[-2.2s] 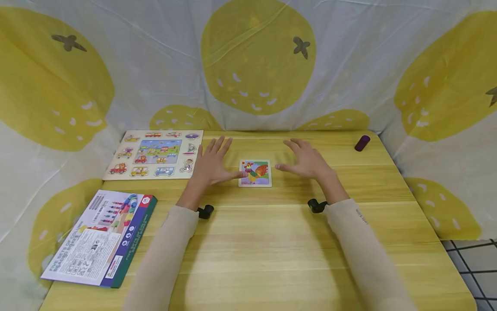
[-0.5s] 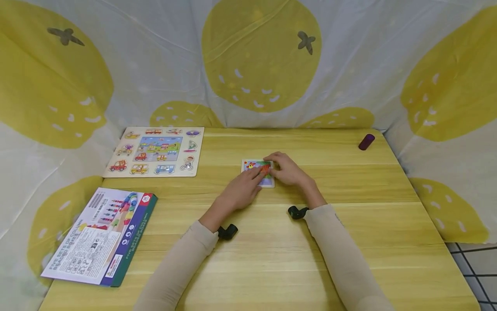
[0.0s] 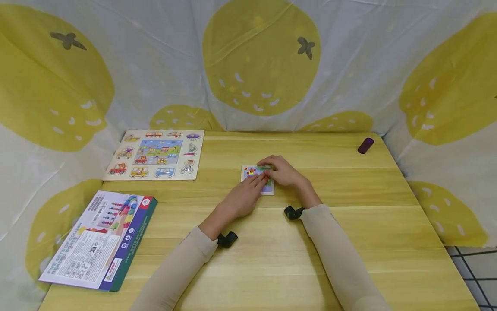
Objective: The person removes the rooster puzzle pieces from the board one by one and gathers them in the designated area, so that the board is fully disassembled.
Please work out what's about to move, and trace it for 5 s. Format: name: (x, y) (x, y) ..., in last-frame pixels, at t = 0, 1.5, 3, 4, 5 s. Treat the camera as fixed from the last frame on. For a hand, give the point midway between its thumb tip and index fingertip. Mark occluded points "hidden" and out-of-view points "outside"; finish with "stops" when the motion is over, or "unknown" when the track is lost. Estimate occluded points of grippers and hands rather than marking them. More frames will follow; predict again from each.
jigsaw piece with red rooster head: (249, 171) (249, 176) (252, 173) (277, 167) (285, 166)
right hand: (256, 168) (241, 173) (245, 171) (272, 165) (282, 164)

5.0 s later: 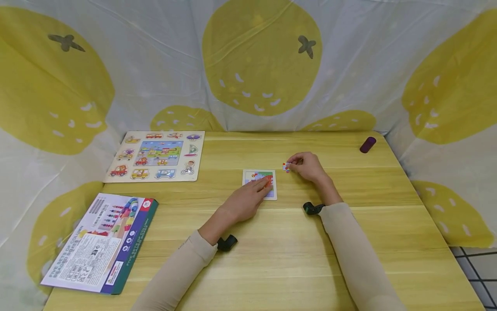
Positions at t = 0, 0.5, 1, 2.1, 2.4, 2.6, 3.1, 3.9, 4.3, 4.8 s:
light blue jigsaw piece: (259, 175) (259, 175) (259, 175) (258, 178) (257, 177) (258, 178) (258, 178) (258, 176) (258, 176) (271, 165)
right hand: (284, 164) (284, 163) (276, 161) (252, 172) (250, 174) (249, 175) (250, 175) (251, 173) (253, 173) (265, 165)

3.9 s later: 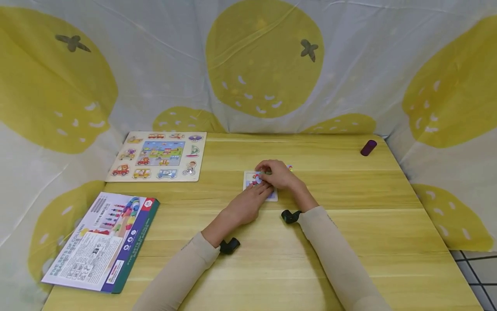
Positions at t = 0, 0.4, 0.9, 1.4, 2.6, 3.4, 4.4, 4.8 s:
light blue jigsaw piece: (259, 177) (259, 177) (272, 166) (289, 167) (301, 169) hidden (304, 169) (304, 169)
right hand: (252, 174) (254, 174) (266, 167) (286, 167) (299, 167) (285, 168) (262, 177) (262, 178)

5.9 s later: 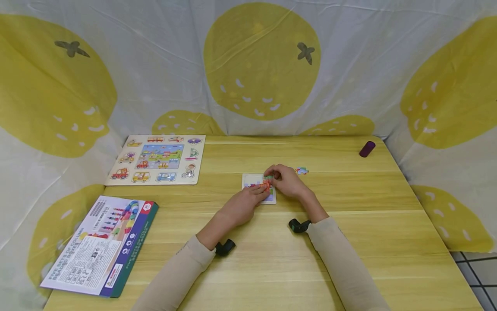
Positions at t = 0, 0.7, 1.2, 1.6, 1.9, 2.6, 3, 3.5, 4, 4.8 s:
green and orange jigsaw piece: (268, 181) (270, 180) (280, 176) (296, 171) (310, 171) (315, 170) stops
right hand: (262, 178) (266, 178) (275, 174) (292, 170) (307, 168) (313, 169) (313, 169) (313, 167) (291, 168) (253, 176)

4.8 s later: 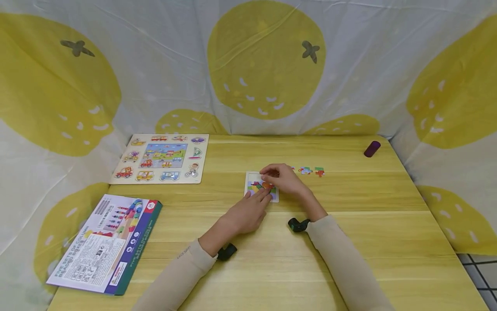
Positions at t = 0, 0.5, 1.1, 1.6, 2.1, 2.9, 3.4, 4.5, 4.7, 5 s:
blue and yellow jigsaw piece: (252, 187) (252, 187) (252, 187) (253, 186) (253, 185) (278, 177) (290, 180) (291, 180) (291, 180) hidden
right hand: (256, 176) (251, 180) (251, 182) (251, 182) (251, 183) (275, 175) (287, 179) (288, 180) (287, 178) (279, 177)

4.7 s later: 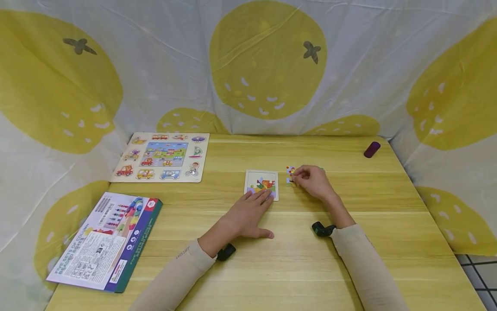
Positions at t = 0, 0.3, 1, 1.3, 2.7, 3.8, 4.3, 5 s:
multicolored rooster body jigsaw piece: (262, 185) (262, 185) (262, 184) (262, 184) (262, 182) (275, 178) (298, 179) (307, 181)
right hand: (288, 177) (279, 176) (260, 177) (259, 178) (258, 178) (272, 174) (295, 177) (304, 179)

